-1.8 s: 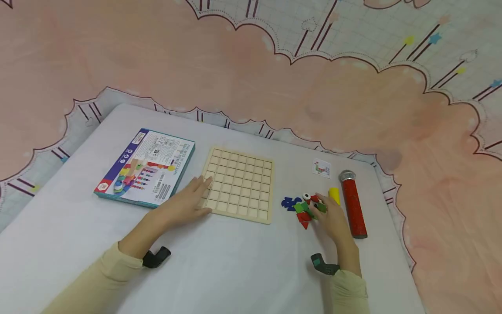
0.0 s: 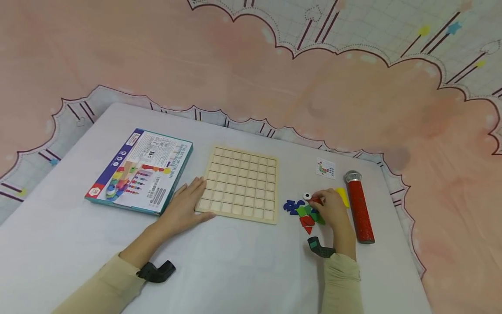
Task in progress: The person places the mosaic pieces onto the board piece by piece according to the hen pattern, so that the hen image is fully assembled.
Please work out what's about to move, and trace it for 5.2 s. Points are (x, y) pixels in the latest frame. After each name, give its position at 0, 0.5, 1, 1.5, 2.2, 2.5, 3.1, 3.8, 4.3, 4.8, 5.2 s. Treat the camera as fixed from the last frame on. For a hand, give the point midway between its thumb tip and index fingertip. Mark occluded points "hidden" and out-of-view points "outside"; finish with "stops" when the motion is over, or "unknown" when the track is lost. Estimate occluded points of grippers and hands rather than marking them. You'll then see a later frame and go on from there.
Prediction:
red triangle mosaic piece: (316, 199) (312, 195) (271, 174) (235, 165) (220, 159) (219, 160) (216, 166) stops
round white eye piece: (307, 196) (304, 195) (301, 193) stops
right hand: (305, 201) (306, 195) (266, 173) (231, 165) (215, 158) (215, 157) (213, 164) (217, 166) (284, 177) (309, 202) (308, 198)

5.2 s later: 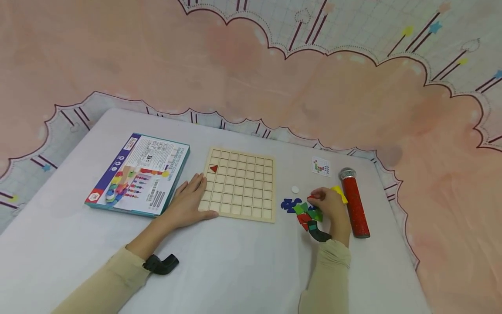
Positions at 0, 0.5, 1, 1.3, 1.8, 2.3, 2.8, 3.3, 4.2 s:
red rounded mosaic piece: (316, 196) (308, 182) (289, 168) (277, 162) (245, 159) (232, 160) (226, 157) (226, 156) (223, 162)
right hand: (305, 196) (298, 184) (283, 167) (267, 161) (238, 157) (227, 158) (220, 155) (216, 158) (217, 161)

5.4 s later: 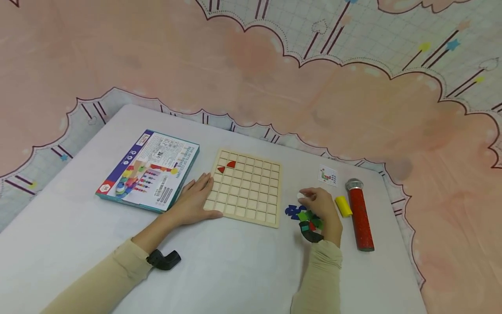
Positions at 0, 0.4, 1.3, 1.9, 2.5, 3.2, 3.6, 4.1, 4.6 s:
round white eye piece: (300, 196) (300, 194) (293, 188) (260, 173) (232, 169) stops
right hand: (294, 195) (294, 194) (284, 187) (253, 172) (226, 170) (224, 172) (224, 171) (228, 174) (288, 204)

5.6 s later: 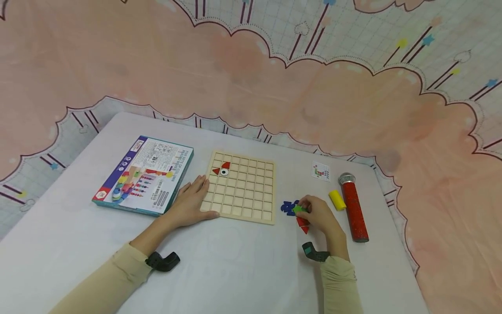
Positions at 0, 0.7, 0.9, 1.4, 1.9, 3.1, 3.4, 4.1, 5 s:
light green square mosaic piece: (298, 209) (264, 191) (246, 186) (224, 178) stops
right hand: (292, 209) (261, 189) (244, 183) (223, 176) (220, 176) (219, 179) (220, 179) (296, 182) (316, 212)

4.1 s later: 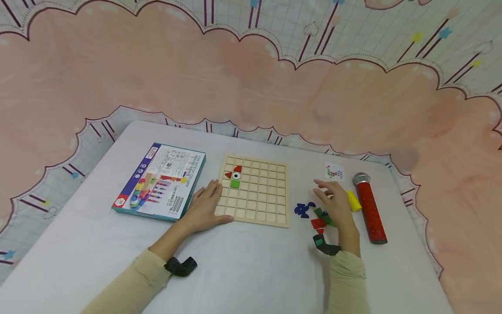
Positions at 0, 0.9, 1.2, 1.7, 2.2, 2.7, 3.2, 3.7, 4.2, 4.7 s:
light green square mosaic piece: hidden (336, 213) (337, 214) (309, 194) (247, 188) (235, 190) stops
right hand: (308, 184) (329, 214) (330, 215) (305, 193) (244, 186) (233, 187) (232, 188) (231, 189) (231, 191) (232, 194)

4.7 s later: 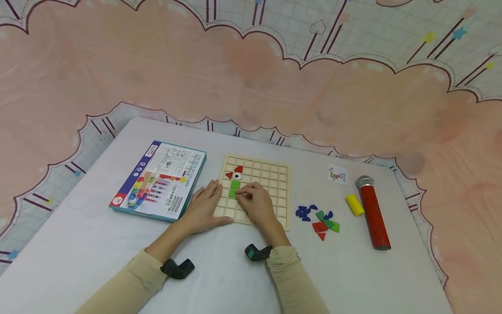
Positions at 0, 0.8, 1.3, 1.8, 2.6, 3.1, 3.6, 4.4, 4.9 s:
dark green mosaic piece: (320, 215) (320, 215) (321, 213) (324, 209) (313, 203) (313, 199) (309, 197) (244, 195) (235, 199)
right hand: (232, 194) (312, 210) (312, 213) (313, 209) (311, 207) (305, 200) (303, 191) (241, 194) (231, 197)

